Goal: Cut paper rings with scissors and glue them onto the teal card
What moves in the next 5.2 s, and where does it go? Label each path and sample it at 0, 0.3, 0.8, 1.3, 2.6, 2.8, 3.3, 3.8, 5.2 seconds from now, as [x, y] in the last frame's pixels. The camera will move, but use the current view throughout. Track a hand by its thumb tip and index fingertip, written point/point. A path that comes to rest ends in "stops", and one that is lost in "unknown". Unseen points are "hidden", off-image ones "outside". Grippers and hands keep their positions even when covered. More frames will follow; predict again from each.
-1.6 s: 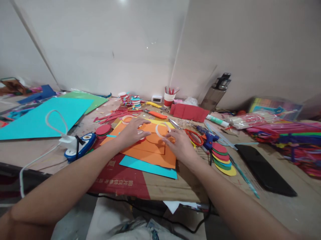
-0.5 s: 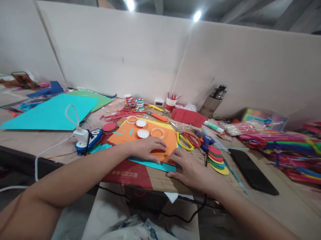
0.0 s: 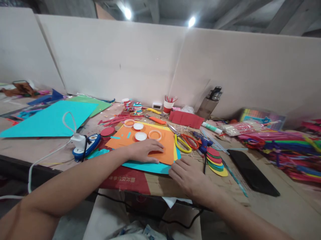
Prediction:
teal card with cut edges: [149, 167] [149, 185] [184, 117] [164, 134] [168, 136] [160, 141] [164, 146] [164, 146] [157, 154]
white paper ring: [154, 135] [154, 135] [154, 135] hidden [140, 120] [140, 122] [156, 139] [155, 140] [154, 142]
right hand: [173, 174]/[173, 177] [199, 188]/[186, 186] [227, 129]/[226, 124] [190, 139]/[189, 137] [184, 144]/[184, 143] [175, 154]/[176, 152] [184, 145]/[184, 142] [187, 138]/[186, 135] [159, 148]/[156, 143]

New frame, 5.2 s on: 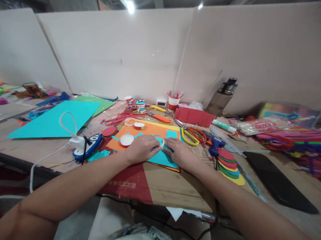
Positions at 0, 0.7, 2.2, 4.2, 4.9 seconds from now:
white paper cup base: [139, 125] [139, 125] [174, 132] [161, 134] [158, 130]
red paper ring: hidden hidden [175, 131] [167, 130] [175, 131]
left hand: [162, 148]/[157, 149] [140, 121]/[139, 122] [168, 139]/[166, 138] [165, 135]/[165, 129] [160, 135]/[162, 126]
right hand: [163, 150]/[160, 144] [168, 143]/[165, 143] [171, 137]/[173, 127] [172, 131]/[173, 127] [177, 130]/[179, 134]

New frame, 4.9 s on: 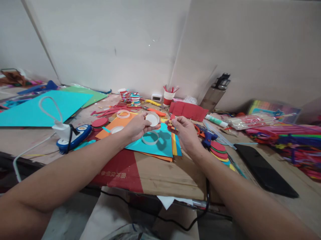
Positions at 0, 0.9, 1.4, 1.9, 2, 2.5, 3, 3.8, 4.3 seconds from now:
white paper ring: [150, 137] [150, 137] [150, 137] [150, 139] [150, 139] [151, 136] [160, 135] stops
white paper cup base: [152, 119] [142, 119] stops
red paper ring: [170, 121] [166, 129] [167, 132] [167, 132] [166, 133] [167, 131] [176, 126] [152, 135] [139, 140]
left hand: [154, 125]/[156, 115] [147, 119]/[146, 113] [155, 131]/[155, 133] [153, 140]/[155, 132] [149, 147]/[156, 133] [151, 144]/[156, 129] [159, 139]/[160, 124] [138, 102]/[138, 108] [144, 112]/[144, 115]
right hand: [171, 119]/[174, 123] [165, 131]/[165, 134] [167, 132]/[166, 130] [166, 136]/[166, 125] [165, 137]/[165, 124] [166, 134]/[167, 122] [173, 129]/[176, 119] [154, 138]/[155, 123] [153, 134]/[156, 122]

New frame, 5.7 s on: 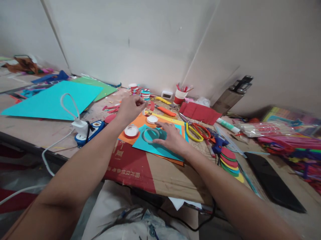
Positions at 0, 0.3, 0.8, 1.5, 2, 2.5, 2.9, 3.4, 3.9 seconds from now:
red paper ring: [159, 133] [156, 135] [163, 130] [167, 134] [167, 138] stops
left hand: [148, 103]/[144, 107] [149, 104]/[145, 108] [149, 105]/[145, 109] [160, 127]/[159, 129] [161, 123]/[158, 126] [157, 123]/[154, 126] [157, 124]/[154, 126] [157, 121]/[154, 123] [153, 125]/[150, 123]
right hand: [152, 141]/[153, 123] [151, 142]/[152, 124] [157, 133]/[157, 123] [163, 141]/[162, 126] [166, 146]/[165, 132] [168, 143]/[168, 134] [179, 129]/[178, 126] [177, 131]/[175, 128] [164, 144]/[165, 130]

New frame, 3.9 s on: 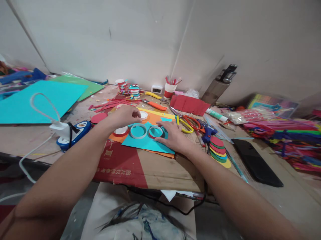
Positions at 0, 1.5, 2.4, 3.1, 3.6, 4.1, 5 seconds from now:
red paper ring: [156, 132] [173, 122] [157, 133] [157, 135] [167, 124] [171, 122] [157, 113]
left hand: [143, 120]/[140, 119] [149, 123]/[146, 126] [138, 124]/[137, 126] [138, 126]/[137, 126] [140, 126]/[137, 126] [131, 111]/[128, 114] [126, 104]/[124, 108]
right hand: [155, 139]/[155, 124] [172, 124]/[175, 114] [158, 140]/[157, 122] [157, 141]/[156, 123] [165, 129]/[169, 116] [168, 124]/[175, 114] [155, 115]/[160, 105]

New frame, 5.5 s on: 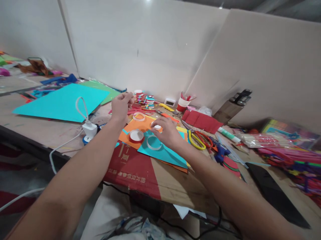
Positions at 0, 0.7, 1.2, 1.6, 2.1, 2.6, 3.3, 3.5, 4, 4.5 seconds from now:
white paper ring: [139, 117] [138, 118] [153, 126] [169, 135] [171, 147] stops
left hand: [133, 93]/[132, 99] [133, 93]/[132, 100] [137, 97]/[135, 103] [155, 112]/[153, 116] [164, 129]/[162, 130] [165, 132]/[163, 131] [159, 141]/[160, 133] [156, 138]/[158, 132] [153, 136]/[151, 136] [153, 136]/[150, 135]
right hand: [152, 129]/[152, 128] [140, 120]/[141, 121] unknown

